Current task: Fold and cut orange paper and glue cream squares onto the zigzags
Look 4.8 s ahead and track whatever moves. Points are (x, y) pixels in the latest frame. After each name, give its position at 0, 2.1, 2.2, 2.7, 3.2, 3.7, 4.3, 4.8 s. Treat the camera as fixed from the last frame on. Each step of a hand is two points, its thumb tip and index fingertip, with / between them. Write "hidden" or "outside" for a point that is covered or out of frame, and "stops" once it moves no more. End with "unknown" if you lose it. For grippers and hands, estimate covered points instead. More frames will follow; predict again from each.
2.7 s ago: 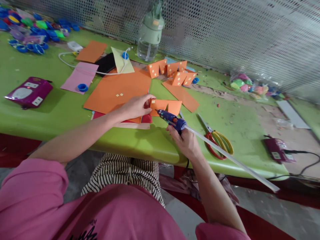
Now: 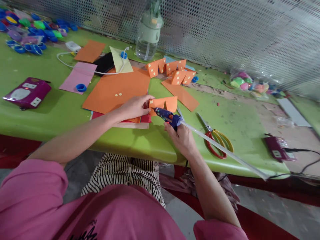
blue hot glue gun: (170, 118) (219, 133) stops
left hand: (149, 110)/(154, 101) (119, 94)/(120, 93) (120, 93)/(121, 93) (120, 91)/(121, 92) (118, 88)/(120, 90) (119, 92)/(119, 93) (142, 110)/(143, 103) (139, 107)/(141, 105)
right hand: (165, 122)/(166, 124) (211, 129)/(215, 116) (199, 129)/(201, 113) (132, 117)/(132, 113) (134, 118)/(133, 115) (136, 122)/(134, 119) (143, 110)/(143, 111) (153, 111)/(152, 113)

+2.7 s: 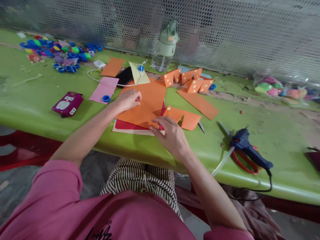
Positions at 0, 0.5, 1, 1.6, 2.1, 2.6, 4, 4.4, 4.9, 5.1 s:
folded notched orange paper: (182, 118) (182, 118) (182, 118) (182, 118) (182, 118) (183, 117) (184, 113) (185, 113) (185, 111) (183, 106)
small cream square: (139, 104) (139, 104) hidden hidden hidden hidden hidden hidden (169, 117) (167, 113)
left hand: (138, 102)/(139, 102) (136, 98)/(138, 100) (137, 102)/(137, 103) (161, 120)/(162, 113) (157, 116)/(159, 115) (162, 117)/(165, 110) (164, 115)/(163, 114) (165, 118)/(164, 116) (166, 117)/(165, 116) (167, 113)/(165, 112)
right hand: (152, 126)/(150, 122) (153, 127)/(152, 124) (155, 131)/(152, 128) (162, 120)/(162, 121) (171, 121)/(170, 122) (172, 116)/(171, 119) (173, 119)/(172, 120) (172, 117)/(172, 119) (176, 116)/(178, 115) (180, 115)/(184, 117)

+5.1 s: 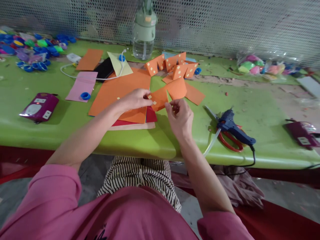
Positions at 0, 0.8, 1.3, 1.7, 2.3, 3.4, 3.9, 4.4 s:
folded notched orange paper: (167, 93) (170, 86) (174, 86) (175, 87) (175, 87) (170, 88) (167, 103) (167, 101)
left hand: (153, 103)/(150, 103) (159, 102)/(156, 100) (158, 103)/(157, 102) (158, 104)/(155, 104) (158, 105)/(154, 105) (159, 103)/(152, 104) (152, 94)/(153, 92) (113, 87)/(113, 87)
right hand: (165, 103)/(170, 106) (167, 101)/(173, 101) (161, 103)/(162, 104) (161, 104)/(163, 105) (162, 104)/(163, 107) (169, 100)/(173, 100) (161, 109)/(164, 116) (153, 112)/(164, 122)

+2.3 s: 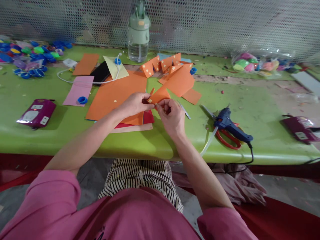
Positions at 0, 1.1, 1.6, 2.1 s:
folded notched orange paper: (169, 88) (165, 89) (163, 103) (162, 102)
left hand: (155, 106)/(151, 106) (155, 104)/(149, 105) (148, 95)/(149, 93) (109, 90)/(110, 90)
right hand: (158, 105)/(159, 108) (164, 100)/(168, 100) (158, 109)/(161, 116) (149, 113)/(160, 122)

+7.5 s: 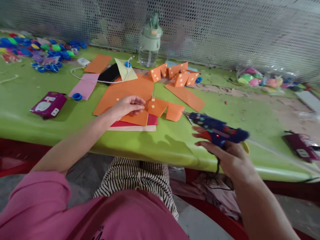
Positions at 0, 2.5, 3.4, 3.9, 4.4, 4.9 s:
blue hot glue gun: (219, 130) (172, 120) (172, 120) (195, 123) (227, 129) (227, 129)
left hand: (143, 107)/(144, 104) (152, 107)/(157, 98) (152, 107)/(157, 98) (150, 104)/(155, 93) (156, 105)/(159, 96) (159, 110)/(161, 100)
right hand: (193, 138)/(189, 131) (164, 125)/(174, 134) (164, 124)/(173, 133) (185, 128)/(192, 130) unknown

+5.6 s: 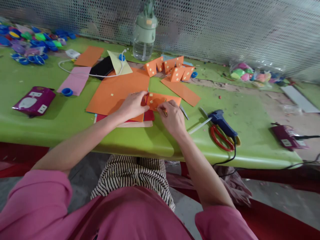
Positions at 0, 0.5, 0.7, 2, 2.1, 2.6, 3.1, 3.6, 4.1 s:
small cream square: (151, 101) (154, 102) (156, 100) (157, 97) (157, 97) (158, 97) (153, 94) (148, 94) (148, 94)
small cream square: hidden hidden hidden (159, 104) (159, 104) (156, 103) (154, 101) (149, 100) (149, 100)
left hand: (147, 107)/(148, 95) (150, 107)/(150, 91) (151, 104)/(150, 91) (156, 103)/(150, 87) (156, 103)/(150, 87) (157, 104)/(153, 87) (152, 99)/(148, 88) (146, 93)/(142, 85) (100, 84)/(102, 84)
right hand: (158, 108)/(157, 110) (158, 108)/(158, 109) (158, 106)/(159, 109) (161, 105)/(162, 108) (160, 105)/(161, 108) (159, 106)/(162, 108) (165, 102)/(169, 107) (170, 101)/(171, 105) (189, 130)/(189, 131)

